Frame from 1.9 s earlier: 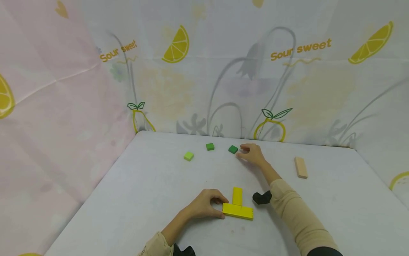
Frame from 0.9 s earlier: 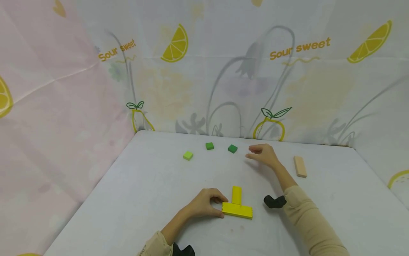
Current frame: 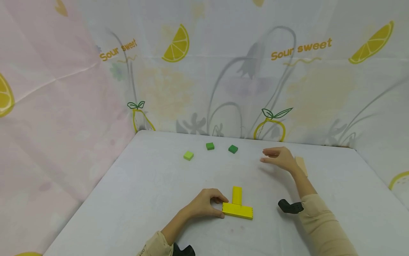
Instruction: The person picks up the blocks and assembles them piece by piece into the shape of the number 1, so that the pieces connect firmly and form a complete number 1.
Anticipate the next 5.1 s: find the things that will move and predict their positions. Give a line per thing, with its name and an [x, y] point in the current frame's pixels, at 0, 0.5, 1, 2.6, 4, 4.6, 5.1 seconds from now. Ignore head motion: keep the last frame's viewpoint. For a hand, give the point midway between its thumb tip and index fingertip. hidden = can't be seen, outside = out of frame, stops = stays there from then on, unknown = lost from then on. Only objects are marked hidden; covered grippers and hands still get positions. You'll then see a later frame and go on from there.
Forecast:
right hand: [260, 155] [270, 156] [278, 159] [301, 165] stops

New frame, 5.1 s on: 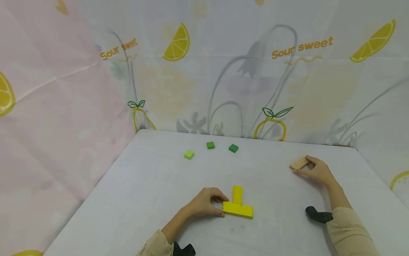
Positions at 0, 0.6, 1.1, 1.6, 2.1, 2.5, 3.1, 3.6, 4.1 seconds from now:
natural wood rectangular block: [300, 164] [299, 164] [296, 162] [293, 160] [287, 159] [285, 160] [281, 160] [278, 160] [273, 160]
right hand: [299, 164] [298, 162] [295, 160] [291, 160] [287, 160] [285, 160] [280, 160] [277, 160] [272, 161]

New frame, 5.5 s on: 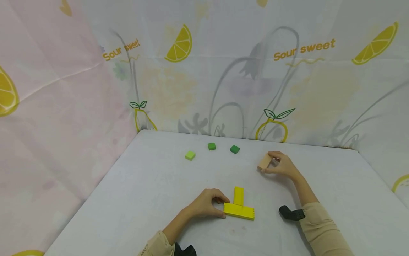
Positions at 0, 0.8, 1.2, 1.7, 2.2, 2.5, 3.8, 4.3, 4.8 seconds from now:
natural wood rectangular block: [265, 162] [261, 163] [258, 164] [255, 164] [253, 164] [252, 166] [246, 167] [243, 169] [242, 169]
right hand: [264, 162] [259, 163] [257, 164] [254, 164] [251, 165] [250, 165] [244, 167] [241, 169] [240, 170]

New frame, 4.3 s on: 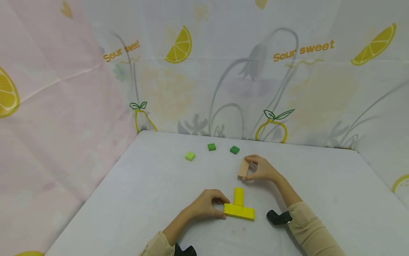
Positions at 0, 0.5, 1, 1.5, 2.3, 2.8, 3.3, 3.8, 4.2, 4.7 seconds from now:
natural wood rectangular block: [243, 169] [242, 170] [240, 170] [239, 172] [238, 172] [239, 174] stops
right hand: [241, 169] [240, 170] [238, 171] [237, 172] [231, 169] [233, 172] [233, 174] [233, 175] [237, 176] [239, 177]

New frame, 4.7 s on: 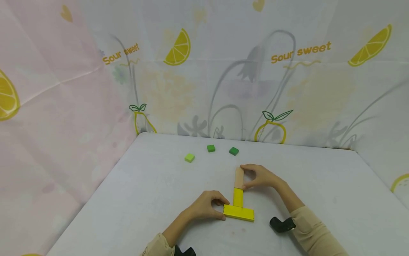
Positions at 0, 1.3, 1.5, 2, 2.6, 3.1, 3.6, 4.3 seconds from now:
right hand: [239, 178] [233, 176] [233, 176] [233, 177] [238, 178] [239, 178] [238, 176] [238, 157]

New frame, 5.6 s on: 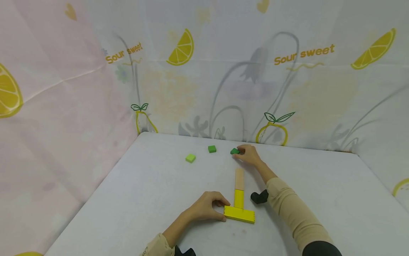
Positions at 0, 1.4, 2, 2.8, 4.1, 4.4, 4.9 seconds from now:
dark green square block: [235, 151] [239, 157] [242, 163] stops
right hand: [233, 152] [236, 158] [240, 164] stops

